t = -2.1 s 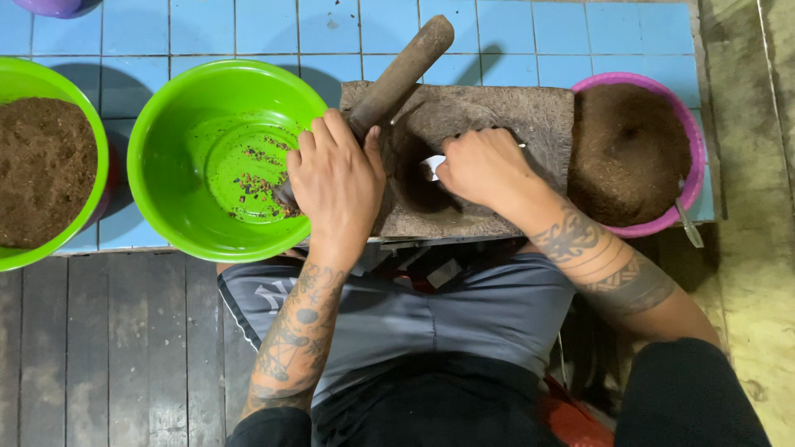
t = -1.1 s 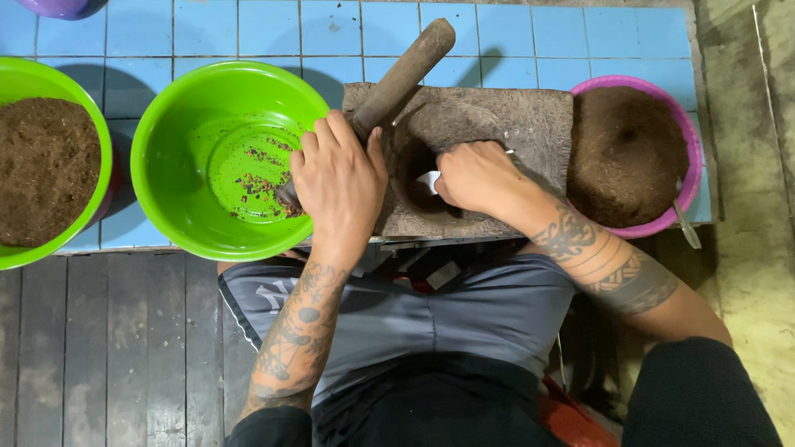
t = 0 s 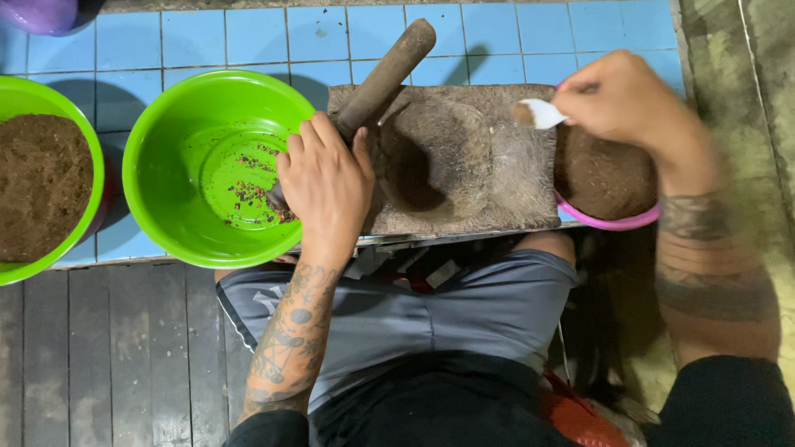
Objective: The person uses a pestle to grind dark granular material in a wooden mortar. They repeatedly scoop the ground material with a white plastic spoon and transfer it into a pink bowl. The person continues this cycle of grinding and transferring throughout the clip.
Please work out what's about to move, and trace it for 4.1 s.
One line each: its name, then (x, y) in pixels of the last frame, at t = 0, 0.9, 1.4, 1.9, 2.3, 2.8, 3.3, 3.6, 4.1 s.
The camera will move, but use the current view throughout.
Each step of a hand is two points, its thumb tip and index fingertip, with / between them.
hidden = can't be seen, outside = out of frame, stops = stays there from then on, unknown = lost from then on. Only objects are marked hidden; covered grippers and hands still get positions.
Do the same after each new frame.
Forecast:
white plastic spoon: (549, 114) (646, 156) (642, 144) (641, 139) (661, 128) (512, 146) (445, 173) (437, 184) (427, 180)
right hand: (566, 105)/(566, 131) (657, 157)/(650, 169) (658, 145)/(654, 152) (653, 149)/(645, 143) (665, 157)/(664, 132) (532, 159)/(524, 146) (464, 167)/(476, 179) (455, 180)/(457, 180) (443, 179)/(455, 184)

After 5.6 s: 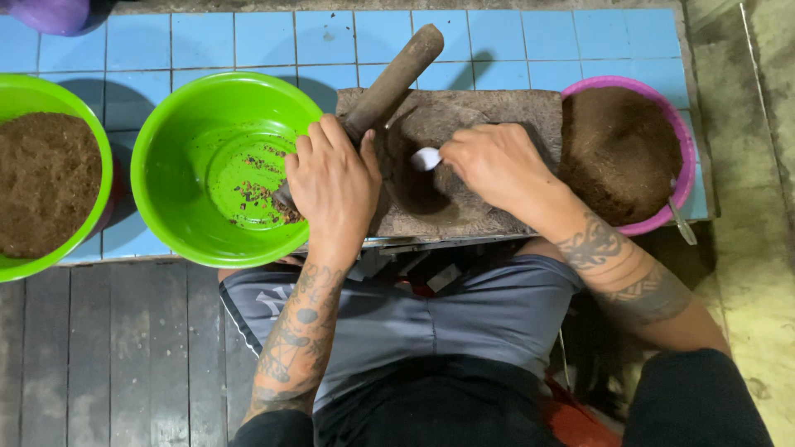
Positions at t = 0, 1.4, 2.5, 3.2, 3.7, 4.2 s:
white plastic spoon: (432, 158) (435, 143) (468, 157) (660, 152) (649, 169) (646, 167)
right hand: (445, 161)/(458, 170) (463, 127)/(457, 132) (500, 155)/(492, 147) (686, 176)/(684, 167) (672, 193)/(664, 183) (669, 191)/(664, 176)

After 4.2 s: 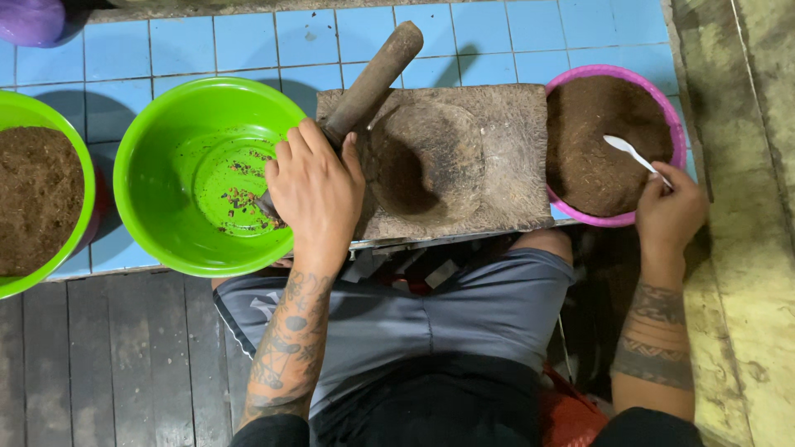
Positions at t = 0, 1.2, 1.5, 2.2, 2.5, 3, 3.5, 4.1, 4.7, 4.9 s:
white plastic spoon: (635, 155) (612, 149) (613, 161) (616, 147) (618, 164) (615, 125) (432, 152) (428, 155) (433, 169) (432, 169)
right hand: (658, 179)/(652, 164) (640, 177)/(626, 157) (650, 184)/(629, 168) (647, 173)/(630, 154) (654, 189)/(636, 177) (648, 151)/(643, 144) (469, 153)/(459, 148) (447, 160)/(461, 163) (449, 164)/(467, 177) (449, 162)/(465, 173)

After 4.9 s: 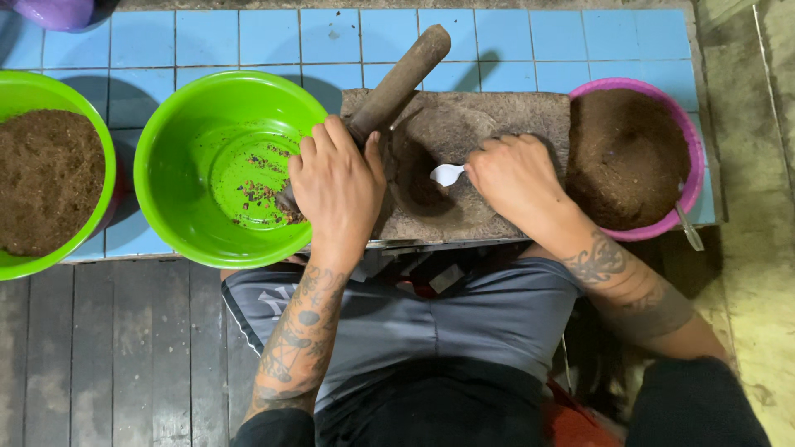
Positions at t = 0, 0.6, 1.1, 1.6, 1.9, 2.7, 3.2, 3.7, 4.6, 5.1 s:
white plastic spoon: (451, 173) (445, 173) (445, 181) (428, 169) (419, 176) (426, 175) (444, 188) (437, 197) (642, 142) (644, 138)
right hand: (469, 166)/(484, 178) (463, 168)/(473, 181) (467, 171)/(476, 186) (438, 159)/(445, 159) (416, 171)/(434, 165) (436, 167)/(449, 173) (453, 184)/(470, 186) (443, 187)/(451, 195) (647, 142)/(638, 143) (663, 146)/(653, 139)

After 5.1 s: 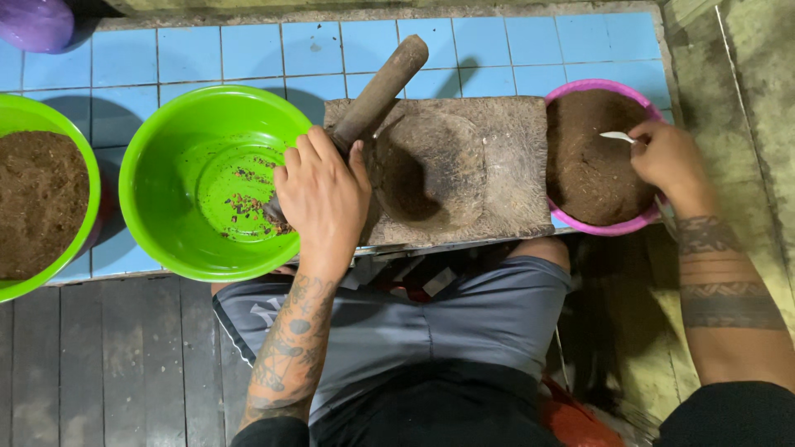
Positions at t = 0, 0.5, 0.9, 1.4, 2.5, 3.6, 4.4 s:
white plastic spoon: (620, 137) (559, 80) (450, 133) (424, 182) (410, 192) (438, 157) (440, 160)
right hand: (638, 143)/(628, 137) (568, 94)/(560, 85) (466, 136)/(454, 134) (436, 179)/(442, 178) (416, 187)/(432, 196) (447, 155)/(449, 165) (453, 159)/(456, 169)

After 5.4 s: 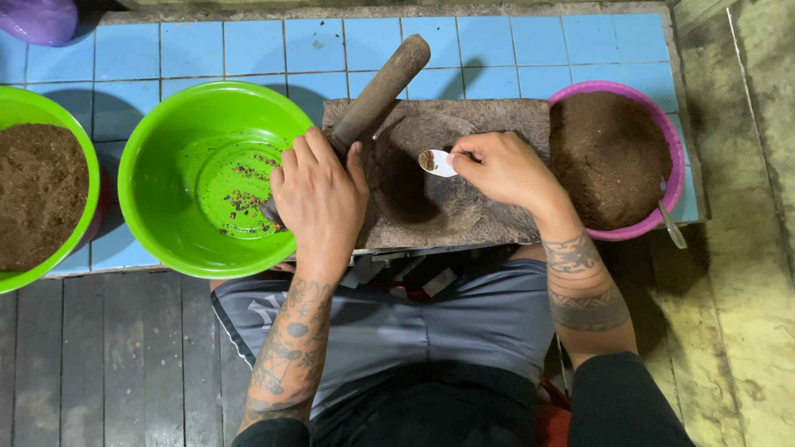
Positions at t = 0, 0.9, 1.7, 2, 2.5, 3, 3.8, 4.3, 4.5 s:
white plastic spoon: (442, 163) (642, 133) (640, 155) (648, 136) (564, 71) (448, 123) (421, 133) (429, 132) (426, 155)
right hand: (455, 161)/(456, 170) (650, 129)/(640, 139) (649, 166)/(645, 158) (657, 155)/(656, 141) (576, 88)/(571, 73) (457, 133)/(451, 126) (401, 182)/(409, 183) (413, 179)/(420, 181) (417, 176)/(427, 180)

